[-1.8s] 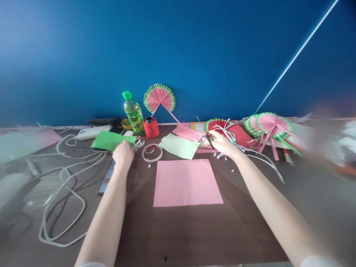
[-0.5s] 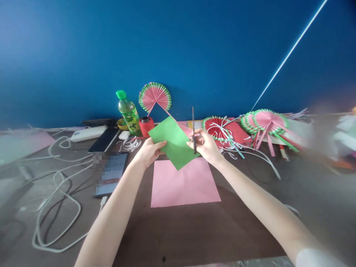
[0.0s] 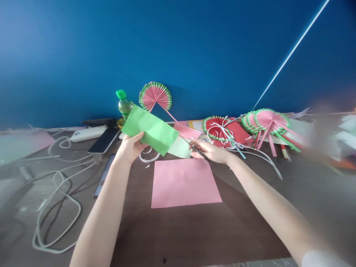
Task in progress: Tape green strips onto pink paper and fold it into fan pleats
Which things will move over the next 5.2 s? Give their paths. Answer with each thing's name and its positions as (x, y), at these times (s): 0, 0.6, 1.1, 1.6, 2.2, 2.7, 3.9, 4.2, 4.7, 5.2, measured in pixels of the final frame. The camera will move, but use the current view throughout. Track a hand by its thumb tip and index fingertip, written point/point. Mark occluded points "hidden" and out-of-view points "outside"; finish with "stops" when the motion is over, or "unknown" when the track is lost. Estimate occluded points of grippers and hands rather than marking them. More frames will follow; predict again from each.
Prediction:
green paper sheet: (151, 131) (155, 132) (155, 132) (155, 133) (155, 132) (154, 132) (162, 136) (162, 137) (166, 139) (168, 141)
left hand: (145, 133)/(142, 124) (149, 134)/(145, 126) (149, 134)/(146, 125) (149, 134)/(146, 125) (149, 134)/(145, 125) (149, 134)/(146, 126) (156, 137)/(154, 128) (156, 138)/(154, 129) (159, 140)/(158, 131) (162, 141)/(161, 133)

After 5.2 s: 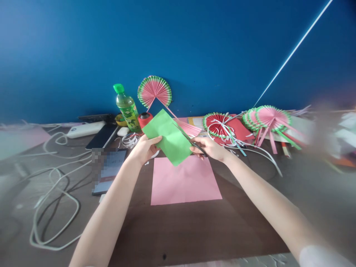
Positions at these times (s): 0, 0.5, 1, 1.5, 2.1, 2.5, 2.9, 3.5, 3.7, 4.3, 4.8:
green paper sheet: (169, 137) (170, 139) (176, 144) (179, 147) (181, 150) (181, 150) (181, 150) (169, 140) (172, 141) (185, 144) (180, 144)
black-handled scissors: (192, 142) (192, 142) (191, 142) (192, 142) (192, 141) (192, 140) (192, 140) (193, 137) (188, 140) (195, 132) (196, 133)
left hand: (163, 138)/(162, 130) (164, 139)/(164, 132) (171, 143)/(170, 138) (173, 145)/(173, 140) (175, 148)/(175, 140) (175, 147)/(175, 141) (174, 146)/(174, 140) (161, 135)/(164, 131) (166, 138)/(169, 136) (171, 141)/(169, 136) (173, 138)/(177, 140)
right hand: (189, 151)/(187, 147) (188, 152)/(186, 148) (188, 151)/(187, 147) (188, 150)/(188, 147) (188, 148)/(188, 146) (187, 148)/(189, 146) (187, 147)/(189, 147) (189, 144)/(186, 139) (184, 150)/(183, 140) (187, 144)/(191, 137) (186, 146)/(190, 140)

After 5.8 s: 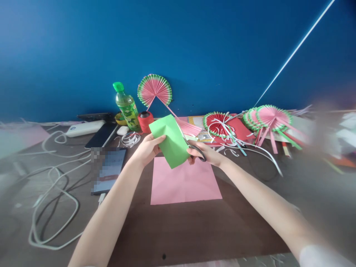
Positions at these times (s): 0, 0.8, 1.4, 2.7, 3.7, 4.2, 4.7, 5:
green paper sheet: (170, 141) (172, 141) (171, 141) (160, 148) (163, 157) (162, 155) (161, 135) (180, 139)
black-handled scissors: (190, 145) (191, 143) (190, 143) (193, 148) (190, 153) (190, 153) (207, 133) (220, 126)
left hand: (166, 137)/(168, 133) (168, 137)/(170, 133) (167, 137)/(169, 133) (159, 137)/(161, 133) (168, 145)/(171, 138) (168, 144)/(169, 137) (155, 134)/(155, 126) (173, 139)/(175, 134)
right hand: (185, 152)/(189, 154) (185, 149)/(190, 152) (185, 150)/(188, 151) (197, 152)/(194, 159) (193, 159)/(192, 163) (194, 159)/(193, 163) (208, 140)/(206, 137) (220, 131)/(222, 123)

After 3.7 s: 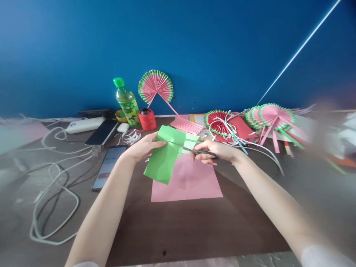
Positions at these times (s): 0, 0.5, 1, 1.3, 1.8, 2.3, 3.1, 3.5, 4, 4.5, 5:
green paper sheet: (165, 154) (163, 152) (162, 133) (182, 137) (166, 134) stops
black-handled scissors: (192, 151) (193, 151) (209, 131) (222, 124) (221, 127) (224, 128) stops
white tape roll: hidden hidden (150, 147) (150, 147) (151, 146) (173, 137) (188, 133) (185, 133) stops
left hand: (169, 143)/(172, 136) (170, 141)/(170, 134) (156, 132)/(156, 123) (174, 137)/(176, 132) (157, 153)/(153, 152) (172, 141)/(172, 142) (191, 145)/(188, 132) (187, 137)/(185, 138) stops
right hand: (194, 157)/(194, 161) (195, 157)/(195, 161) (209, 138)/(208, 135) (222, 129)/(224, 121) (221, 134)/(222, 132) (195, 138)/(189, 134) (192, 140)/(190, 135) (190, 141)/(188, 139) (190, 142)/(190, 137) (190, 141)/(192, 142) (192, 141)/(191, 136)

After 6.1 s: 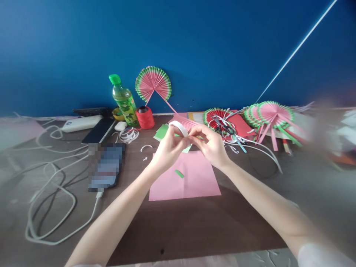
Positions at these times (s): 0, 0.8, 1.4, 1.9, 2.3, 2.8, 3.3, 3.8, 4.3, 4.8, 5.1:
white tape roll: (179, 133) (183, 136) (181, 135) (178, 131) (177, 131) (183, 137) (182, 135) (177, 132) (186, 143) stops
right hand: (189, 138)/(190, 137) (192, 140)/(190, 143) (188, 140)/(189, 139) (194, 138)/(190, 141) (193, 139)/(189, 140) (194, 141)/(191, 145) (189, 140)/(189, 140) (192, 138)/(191, 141) (190, 136)/(193, 139) (191, 138)/(188, 138) (191, 140)/(191, 144)

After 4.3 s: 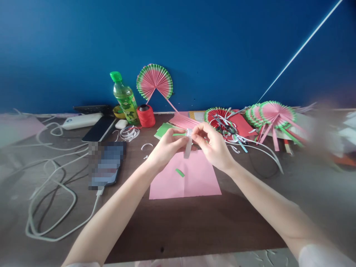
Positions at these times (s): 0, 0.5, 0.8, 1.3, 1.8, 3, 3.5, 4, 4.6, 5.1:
white tape roll: (188, 142) (186, 141) (187, 141) (188, 143) (186, 138) (187, 139) (186, 134) stops
left hand: (190, 137)/(183, 133) (187, 137)/(185, 138) (187, 141)/(185, 143) (189, 138)/(186, 142) (187, 137)/(185, 140) (192, 139)/(187, 135) (194, 140)/(191, 134) (194, 141)/(186, 120) (195, 139)/(192, 137) (189, 135)/(187, 140)
right hand: (192, 135)/(195, 138) (193, 137)/(189, 136) (193, 139)/(192, 143) (193, 142)/(192, 147) (192, 139)/(191, 136) (194, 136)/(192, 139) (191, 136)/(193, 138) (193, 136)/(194, 139) (192, 137)/(195, 141) (192, 140)/(192, 144)

